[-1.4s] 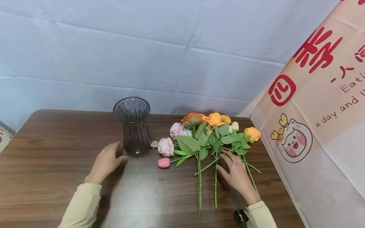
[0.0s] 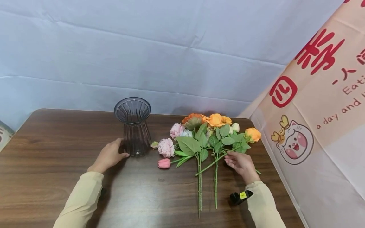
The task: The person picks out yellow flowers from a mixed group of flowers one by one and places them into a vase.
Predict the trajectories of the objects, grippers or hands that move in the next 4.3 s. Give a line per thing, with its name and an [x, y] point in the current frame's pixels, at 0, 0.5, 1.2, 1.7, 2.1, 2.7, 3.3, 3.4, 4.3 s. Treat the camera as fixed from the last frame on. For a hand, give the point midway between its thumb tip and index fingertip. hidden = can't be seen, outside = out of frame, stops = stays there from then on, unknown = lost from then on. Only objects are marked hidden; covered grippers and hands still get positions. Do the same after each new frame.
yellow rose: [240, 144] [240, 144] [251, 141] [253, 138] [245, 134] [241, 124] [238, 108] [238, 105] [224, 80]
right hand: [231, 151] [234, 151] [240, 148] [240, 143] [233, 139] [227, 129] [223, 115] [222, 112] [199, 88]

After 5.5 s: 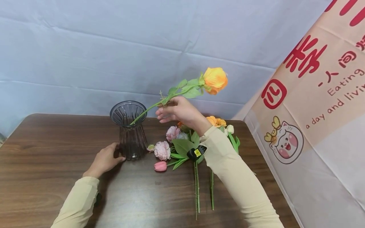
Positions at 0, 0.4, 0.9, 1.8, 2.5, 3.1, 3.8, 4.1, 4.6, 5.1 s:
yellow rose: [187, 89] [185, 87] [177, 94] [174, 94] stops
right hand: [163, 108] [164, 109] [160, 108] [179, 116] [201, 127] [214, 142] [219, 155] stops

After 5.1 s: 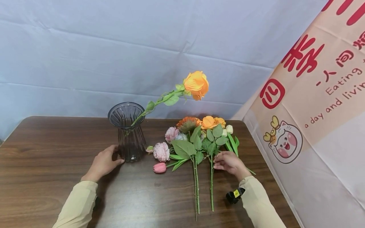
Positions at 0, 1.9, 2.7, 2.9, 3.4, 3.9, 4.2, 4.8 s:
yellow carnation: [221, 124] [236, 128] [234, 125] [236, 125] [237, 126] [235, 127] [233, 124] [234, 116]
right hand: [219, 159] [225, 147] [220, 144] [218, 143] [219, 141] [216, 138] [214, 134] [212, 124]

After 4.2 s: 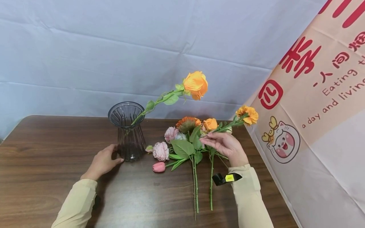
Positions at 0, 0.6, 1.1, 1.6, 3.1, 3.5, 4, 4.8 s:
yellow carnation: [232, 124] [232, 116] [233, 110] [230, 104] [221, 97] [220, 95] [218, 86] [199, 86]
right hand: [213, 134] [211, 124] [211, 117] [208, 109] [188, 105] [185, 104] [181, 100] [165, 105]

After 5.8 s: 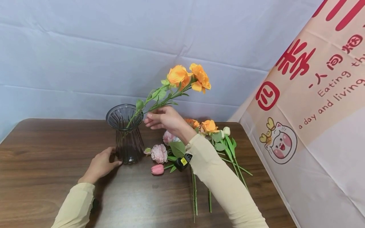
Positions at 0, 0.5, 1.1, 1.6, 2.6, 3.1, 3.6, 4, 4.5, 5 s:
yellow carnation: [181, 92] [182, 98] [177, 101] stops
yellow rose with broad leaves: [214, 137] [214, 137] [214, 137] [214, 137] [214, 137] [214, 137] [214, 137] [214, 137] [211, 144] [211, 144]
right hand: [151, 116] [159, 118] [175, 119] [193, 125] [216, 146] [218, 157] [216, 161] [215, 161] stops

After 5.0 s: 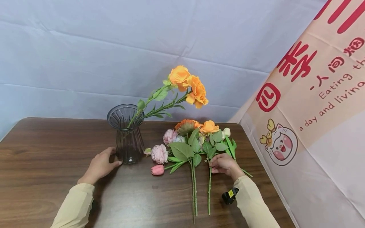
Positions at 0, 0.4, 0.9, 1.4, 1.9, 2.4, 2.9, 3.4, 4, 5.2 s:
yellow rose with broad leaves: [213, 145] [213, 145] [215, 143] [220, 141] [227, 139] [230, 139] [227, 142] [227, 143] [227, 141] [221, 123]
right hand: [214, 164] [214, 163] [216, 162] [219, 159] [223, 154] [223, 152] [215, 155] [213, 151] [212, 147] [204, 128]

